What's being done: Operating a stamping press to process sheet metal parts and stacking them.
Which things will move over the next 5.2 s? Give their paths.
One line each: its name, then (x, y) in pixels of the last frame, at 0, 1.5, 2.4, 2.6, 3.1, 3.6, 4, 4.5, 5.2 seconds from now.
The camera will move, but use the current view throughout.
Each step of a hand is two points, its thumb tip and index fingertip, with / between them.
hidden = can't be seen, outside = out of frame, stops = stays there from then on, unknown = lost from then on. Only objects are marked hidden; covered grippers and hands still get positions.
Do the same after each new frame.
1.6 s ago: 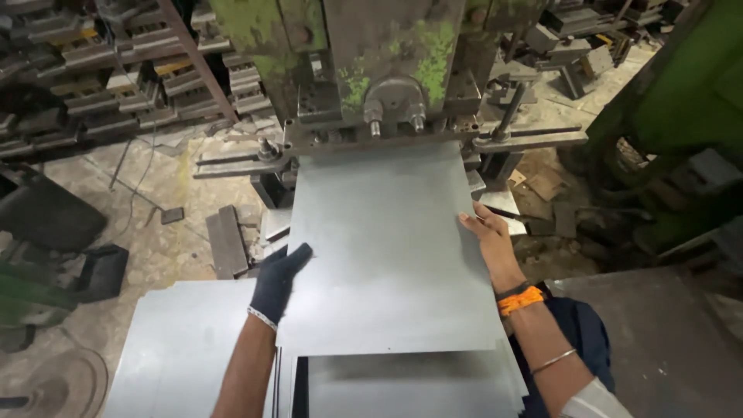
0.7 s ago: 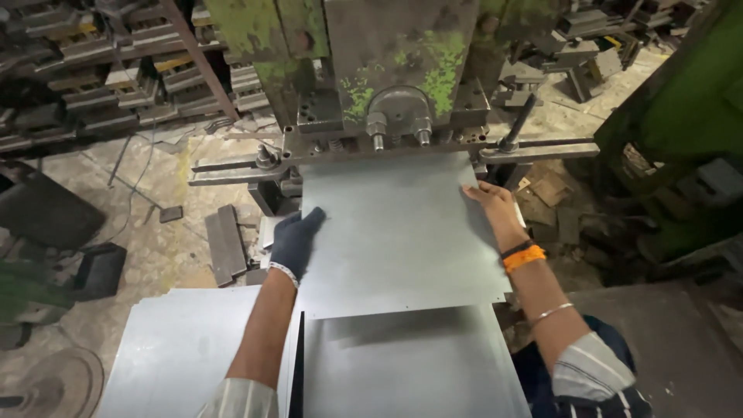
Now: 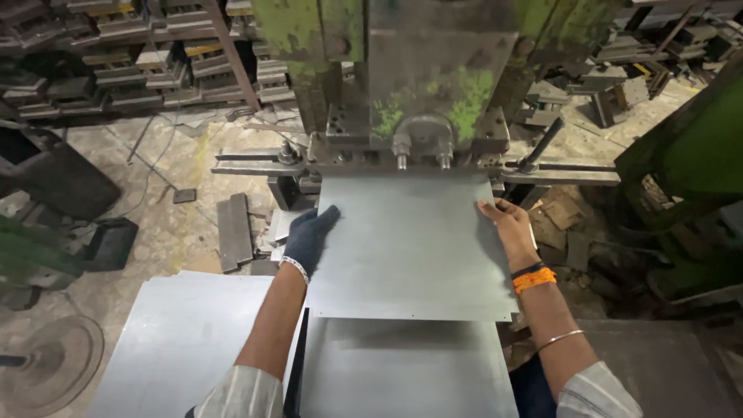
grey metal sheet: (410, 235) (393, 366) (393, 366) (393, 366) (393, 366) (393, 366) hidden hidden hidden
grey metal sheet: (186, 351) (171, 379) (406, 238) (406, 236) (407, 238) (410, 257) (397, 372) stops
grey metal sheet: hidden (189, 354) (189, 354) (189, 354) (189, 354) (189, 354) (189, 354) (197, 400) (376, 300)
left hand: (337, 211)/(326, 210) (88, 317)/(74, 350) (344, 235)/(331, 227) (342, 222)/(330, 222) (341, 220)/(330, 222) (342, 251)/(328, 230) (260, 307)/(248, 284) (111, 349)/(87, 379) (281, 300)/(290, 283)
right hand: (482, 203)/(483, 205) (244, 356)/(264, 320) (474, 215)/(481, 212) (479, 206)/(480, 203) (472, 205)/(475, 206) (478, 236)/(481, 217) (425, 319)/(433, 279) (255, 361)/(256, 338) (457, 285)/(462, 259)

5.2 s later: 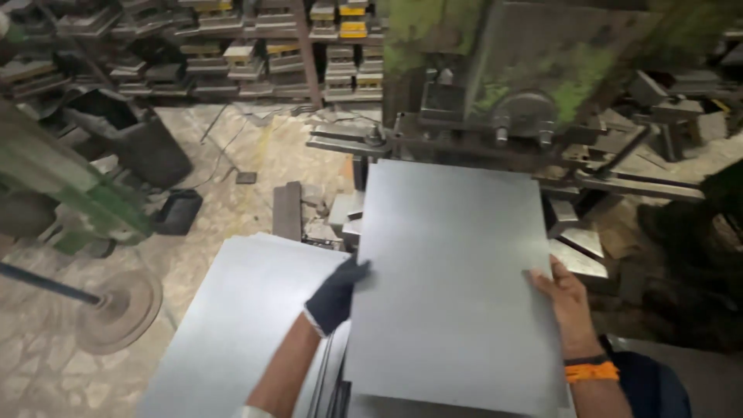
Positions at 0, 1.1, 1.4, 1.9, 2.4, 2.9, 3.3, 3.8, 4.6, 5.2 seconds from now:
grey metal sheet: (455, 279) (491, 222) (483, 222) (487, 238) (436, 316) stops
grey metal sheet: (238, 331) (238, 331) (238, 331) (238, 331) (238, 331) (261, 339) (240, 343) (275, 299) (490, 259) (483, 228)
left hand: (354, 271)/(361, 258) (418, 197)/(404, 202) (417, 193)/(403, 197) (421, 204)/(408, 195) (322, 276)/(312, 257) (205, 293)/(187, 317) (164, 282)/(153, 300) (194, 253)/(192, 274) (410, 252)/(400, 242) (414, 216)/(401, 213)
right hand: (532, 279)/(536, 256) (543, 203)/(553, 217) (539, 202)/(546, 212) (543, 219)/(549, 206) (456, 300)/(464, 268) (331, 327)/(329, 310) (341, 321)/(334, 306) (356, 304)/(354, 292) (570, 270)/(565, 255) (548, 224)/(549, 217)

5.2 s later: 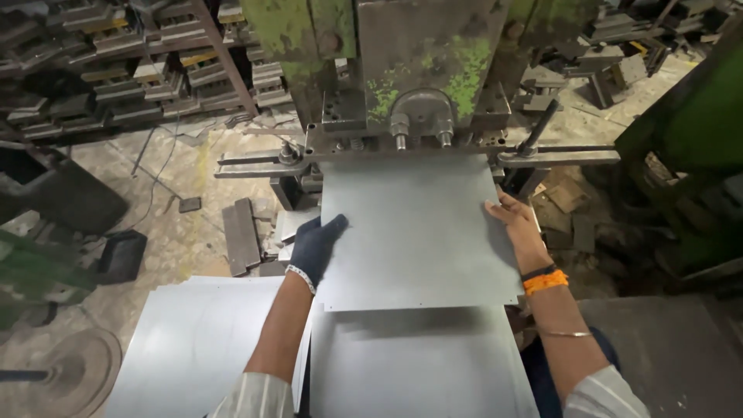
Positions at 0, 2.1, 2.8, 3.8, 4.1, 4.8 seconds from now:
grey metal sheet: (414, 226) (400, 372) (400, 372) (400, 372) (400, 372) hidden
grey metal sheet: (209, 351) (335, 308) (409, 251) (403, 233) (400, 239) (386, 358)
left hand: (348, 222)/(337, 219) (232, 293)/(245, 286) (332, 255)/(330, 245) (338, 220)/(331, 219) (335, 220)/(328, 215) (226, 307)/(188, 299)
right hand: (487, 204)/(488, 196) (412, 288)/(419, 269) (485, 219)/(491, 211) (475, 194)/(480, 200) (471, 196)/(475, 199) (353, 308)/(342, 275)

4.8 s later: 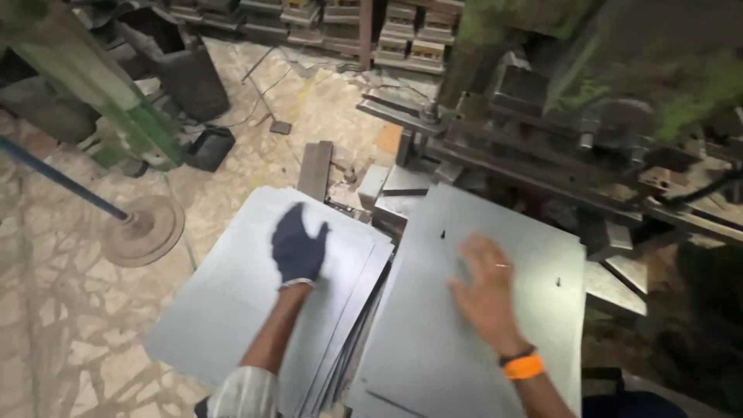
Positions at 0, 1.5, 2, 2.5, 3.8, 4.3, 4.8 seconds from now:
grey metal sheet: (267, 296) (515, 243) (516, 232) (518, 238) (469, 346) stops
grey metal sheet: hidden (294, 251) (294, 251) (294, 251) (281, 282) (273, 269) (447, 258)
left hand: (325, 228)/(298, 207) (448, 222)/(440, 210) (456, 190)/(444, 185) (464, 191)/(452, 183) (258, 213)/(230, 206) (223, 183)/(206, 208) (354, 215)/(363, 211)
right hand: (455, 284)/(458, 248) (612, 262)/(611, 260) (604, 231)/(607, 222) (608, 238)/(616, 225) (338, 280)/(348, 258) (347, 279)/(355, 258) (531, 282)/(546, 269)

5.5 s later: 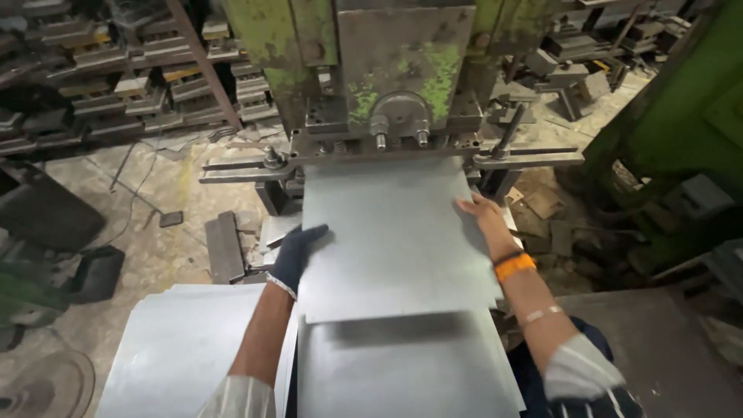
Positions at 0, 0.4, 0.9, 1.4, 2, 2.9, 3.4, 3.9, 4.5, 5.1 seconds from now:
grey metal sheet: (392, 235) (391, 223) (392, 230) (385, 271) (389, 391) stops
grey metal sheet: (192, 354) (192, 354) (192, 354) (192, 354) (178, 405) (371, 271) (389, 240) (389, 266) (384, 226) (382, 225)
left hand: (328, 229)/(320, 220) (327, 214)/(316, 212) (329, 210)/(319, 209) (289, 234)/(280, 229) (129, 349)/(102, 382) (289, 260)/(297, 257) (329, 232)/(319, 229) (321, 269)/(315, 261) (320, 216)/(312, 215) (319, 211)/(311, 212)
right hand: (462, 199)/(464, 192) (457, 192)/(460, 188) (455, 194)/(458, 192) (440, 235)/(456, 223) (251, 351)/(246, 339) (450, 269)/(449, 252) (446, 205)/(452, 203) (457, 255)/(463, 241) (451, 201)/(452, 191) (455, 199)/(456, 195)

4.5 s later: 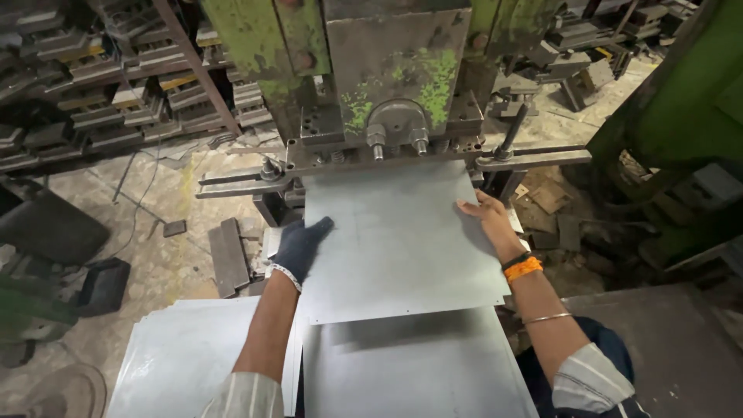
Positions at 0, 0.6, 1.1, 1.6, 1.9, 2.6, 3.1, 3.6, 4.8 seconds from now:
grey metal sheet: (397, 236) (395, 236) (397, 242) (378, 332) (417, 398) stops
grey metal sheet: (197, 362) (197, 362) (197, 362) (197, 362) (197, 362) (220, 366) (410, 274) (406, 249) (403, 236)
left hand: (329, 225)/(321, 224) (328, 221)/(319, 221) (336, 218)/(325, 212) (321, 285)/(314, 279) (208, 318)/(182, 314) (121, 321)/(124, 342) (319, 282)/(326, 267) (337, 232)/(326, 227) (338, 217)/(328, 220)
right hand: (467, 206)/(468, 195) (472, 203)/(472, 199) (464, 203)/(464, 193) (461, 272)/(477, 278) (347, 306)/(350, 296) (314, 355)/(310, 332) (490, 270)/(488, 248) (476, 208)/(476, 199) (469, 203)/(467, 195)

